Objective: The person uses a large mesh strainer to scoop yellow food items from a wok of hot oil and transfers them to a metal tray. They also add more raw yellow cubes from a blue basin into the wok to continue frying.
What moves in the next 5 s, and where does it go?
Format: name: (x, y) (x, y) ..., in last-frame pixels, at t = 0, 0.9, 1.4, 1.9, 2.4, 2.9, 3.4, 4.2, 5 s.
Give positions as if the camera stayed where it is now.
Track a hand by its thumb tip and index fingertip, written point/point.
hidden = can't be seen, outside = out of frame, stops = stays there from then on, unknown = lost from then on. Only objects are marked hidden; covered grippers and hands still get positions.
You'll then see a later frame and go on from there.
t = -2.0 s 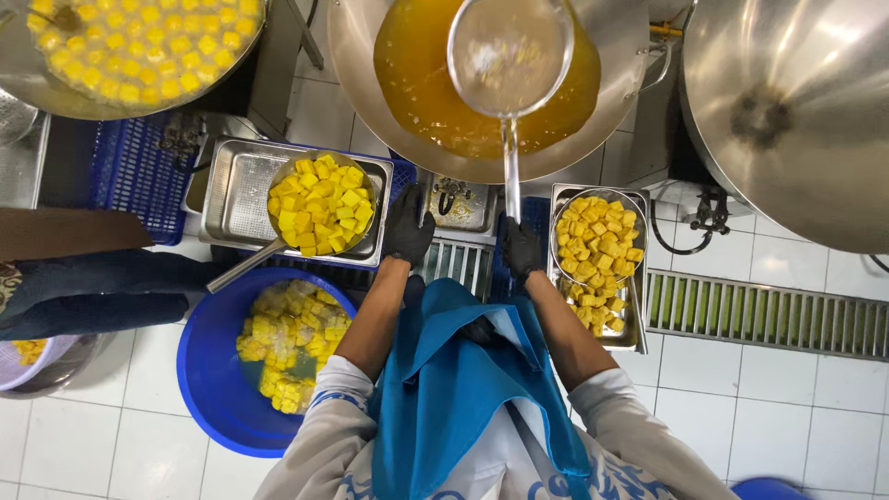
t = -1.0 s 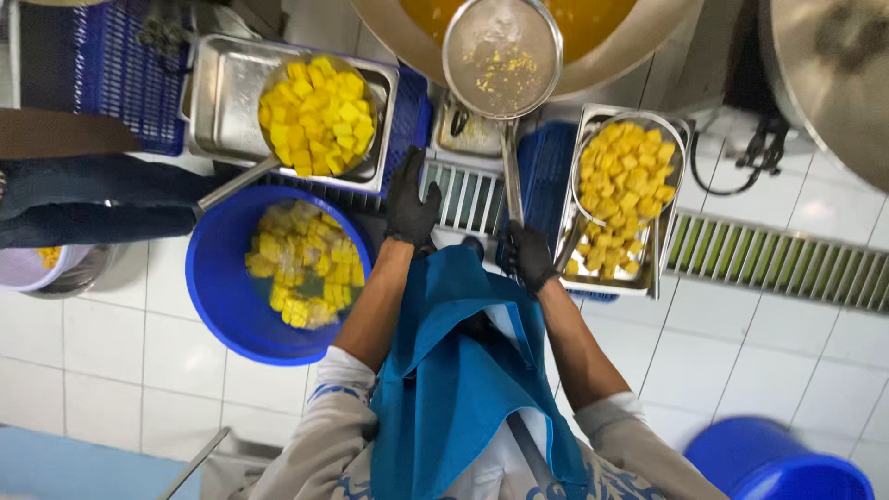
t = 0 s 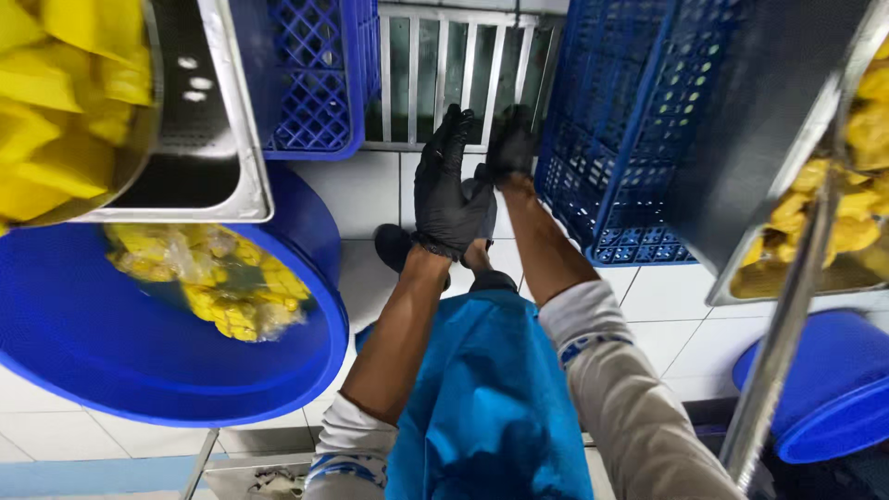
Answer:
fine mesh skimmer with steel handle: (518, 21) (518, 41) (697, 23) stops
large perforated steel ladle: (62, 104) (62, 104) (62, 104) outside outside (365, 57) (314, 76) (359, 194) (352, 167)
batch of yellow tofu cubes: (62, 97) (62, 97) (62, 97) outside outside (361, 53) (309, 71) (355, 189) (352, 162)
left hand: (483, 173)/(467, 118) (465, 174)/(451, 124) (420, 283)/(374, 228) (76, 234)/(51, 198) (398, 318)/(408, 317) (446, 348)/(440, 354) (434, 444)/(423, 440) (455, 487)/(455, 481) (444, 489)/(446, 481)
right hand: (497, 137)/(504, 122) (529, 86)/(527, 82) (501, 241)/(489, 227) (265, 225)/(249, 212) (370, 224)/(356, 230) (378, 268)/(400, 280) (364, 303)/(389, 326) (375, 369)/(393, 385) (375, 348)/(388, 365)

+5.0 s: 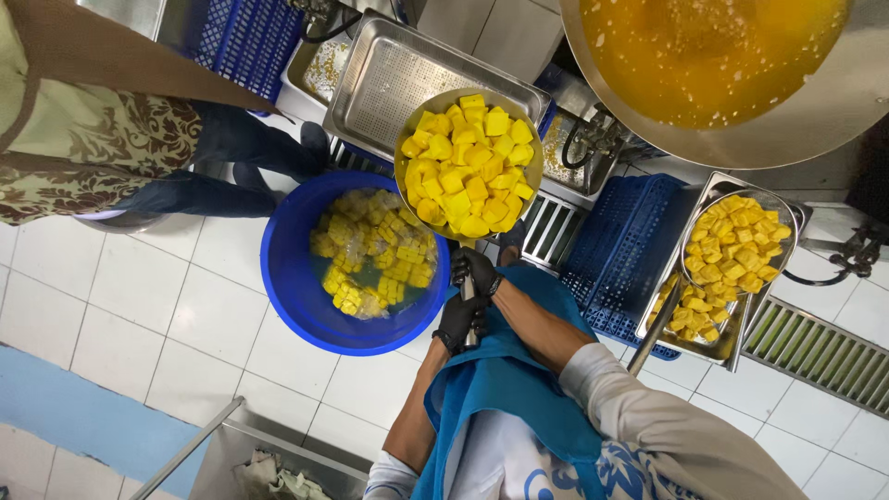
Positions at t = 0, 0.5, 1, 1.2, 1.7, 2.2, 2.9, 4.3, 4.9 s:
large perforated steel ladle: (468, 167) (485, 153) (606, 123) (647, 125) (664, 149) (661, 122) (707, 107) (725, 85) (685, 77)
batch of yellow tofu cubes: (468, 165) (484, 152) (600, 123) (639, 125) (652, 149) (649, 114) (626, 93) (708, 60) (708, 60)
left hand: (485, 300)/(484, 302) (491, 298)/(485, 298) (570, 278)/(567, 283) (604, 262)/(605, 271) (642, 230)/(641, 238) (647, 146)/(649, 150) (655, 124)/(680, 130) (655, 252)/(650, 256) (594, 231)/(579, 214)
right hand: (454, 248)/(459, 256) (465, 241)/(471, 249) (553, 217)/(557, 229) (593, 204)/(596, 215) (627, 193)/(634, 204) (655, 126)/(657, 136) (683, 117)/(675, 121) (672, 188)/(667, 189) (595, 173)/(586, 179)

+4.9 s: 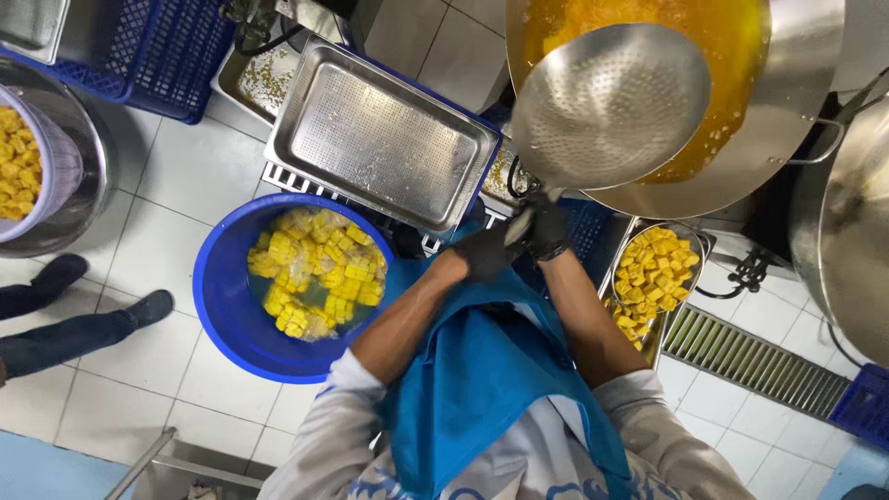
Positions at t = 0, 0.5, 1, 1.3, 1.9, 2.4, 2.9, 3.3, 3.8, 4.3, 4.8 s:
large perforated steel ladle: (608, 108) (384, 148) (392, 126) (477, 137) (512, 244) stops
long-handled steel spatula: (714, 412) (714, 412) (714, 412) (714, 412) (739, 316) (730, 323) (818, 351) (821, 359) (761, 375) (778, 335) (677, 304)
left hand: (518, 252)/(509, 234) (392, 288)/(378, 276) (379, 253)/(355, 243) (440, 236)/(433, 212) (652, 305)/(672, 291) (665, 304)/(685, 288) (679, 305)/(700, 290) (665, 302)/(684, 283) (654, 281)/(671, 260) (590, 268)/(601, 241) (564, 277)/(573, 251)
right hand: (530, 195)/(522, 200) (370, 242)/(381, 224) (369, 226)/(385, 205) (464, 229)/(490, 208) (672, 327)/(687, 325) (680, 344)/(682, 343) (746, 355)/(734, 366) (752, 369)/(744, 367) (710, 402)/(703, 412) (649, 369)/(646, 361) (667, 335)/(668, 344)

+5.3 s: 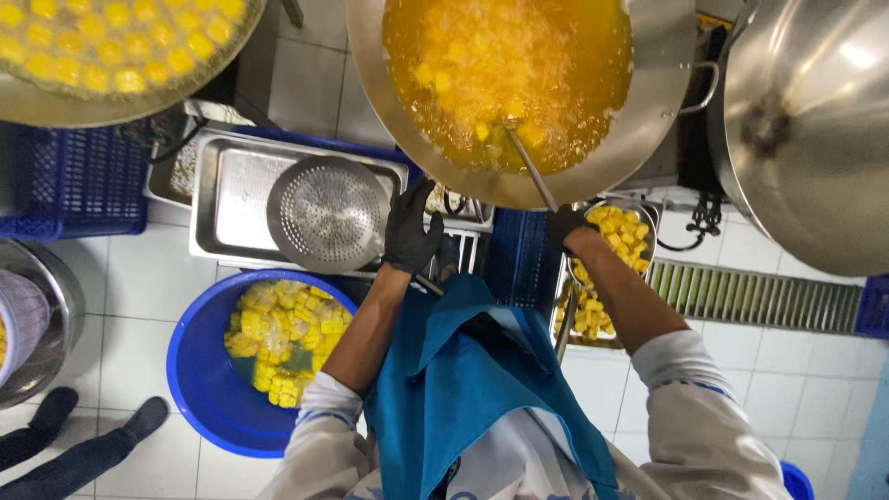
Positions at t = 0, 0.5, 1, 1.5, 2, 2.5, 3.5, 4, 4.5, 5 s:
long-handled steel spatula: (532, 169) (513, 117) (540, 31) (636, 131) (621, 171) (545, 96) (592, 83) (582, 203) (574, 243) (571, 258)
left hand: (436, 216)/(429, 182) (434, 209)/(421, 175) (432, 194)/(416, 162) (450, 182)/(440, 149) (459, 193)/(449, 161) (427, 198)/(410, 166) (452, 168)/(440, 135) (456, 199)/(448, 170) (451, 225)/(441, 196) (451, 232)/(443, 204)
right hand: (549, 228)/(555, 224) (523, 176)/(528, 172) (538, 80)/(540, 93) (662, 192)/(663, 209) (658, 210)/(671, 207) (586, 128)/(597, 124) (620, 143)/(621, 159) (609, 262)/(607, 272) (606, 291)/(605, 306) (604, 297)/(612, 309)

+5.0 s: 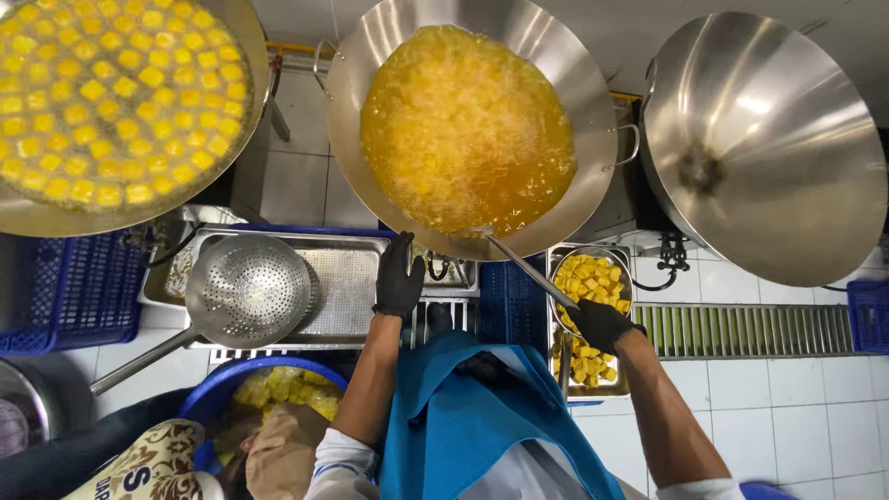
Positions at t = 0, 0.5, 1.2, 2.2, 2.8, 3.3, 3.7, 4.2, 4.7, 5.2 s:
long-handled steel spatula: (532, 272) (486, 219) (462, 121) (545, 208) (491, 226) (479, 236) (496, 251) (495, 263) stops
left hand: (418, 259)/(409, 234) (414, 257)/(404, 231) (397, 245)/(382, 223) (414, 240)/(405, 213) (420, 256)/(411, 232) (413, 264)/(408, 241) stops
right hand: (568, 308)/(578, 320) (511, 259)/(516, 260) (464, 161)/(476, 163) (571, 262)/(563, 274) (504, 294)/(504, 299) (498, 304)/(495, 324) (517, 322)/(517, 340) (515, 328)/(512, 338) stops

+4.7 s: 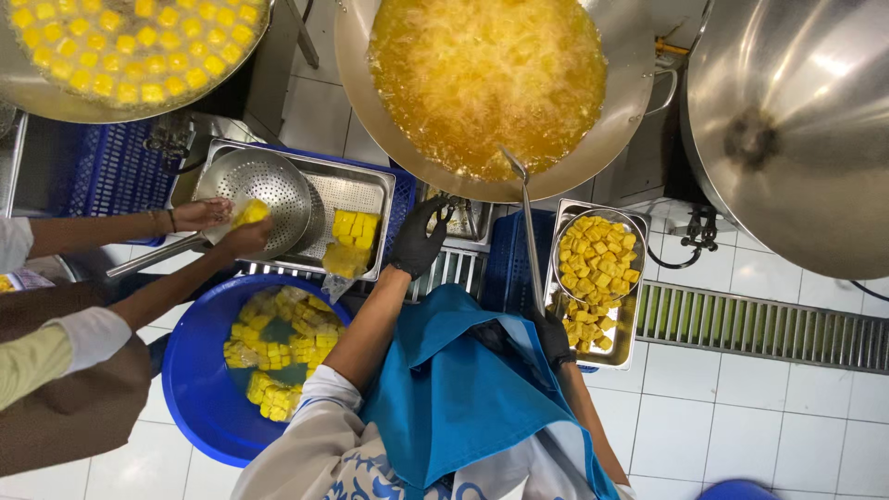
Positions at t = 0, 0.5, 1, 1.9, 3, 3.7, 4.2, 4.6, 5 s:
long-handled steel spatula: (529, 236) (531, 236) (533, 227) (523, 228) (522, 218) (513, 219) (515, 220) stops
right hand: (533, 306)/(528, 313) (535, 303)/(529, 312) (541, 298)/(535, 308) (527, 297)/(527, 301) (524, 286)/(519, 300) (521, 286)/(513, 298) (519, 288)/(513, 299) (519, 290)/(512, 301) (514, 301)/(509, 291)

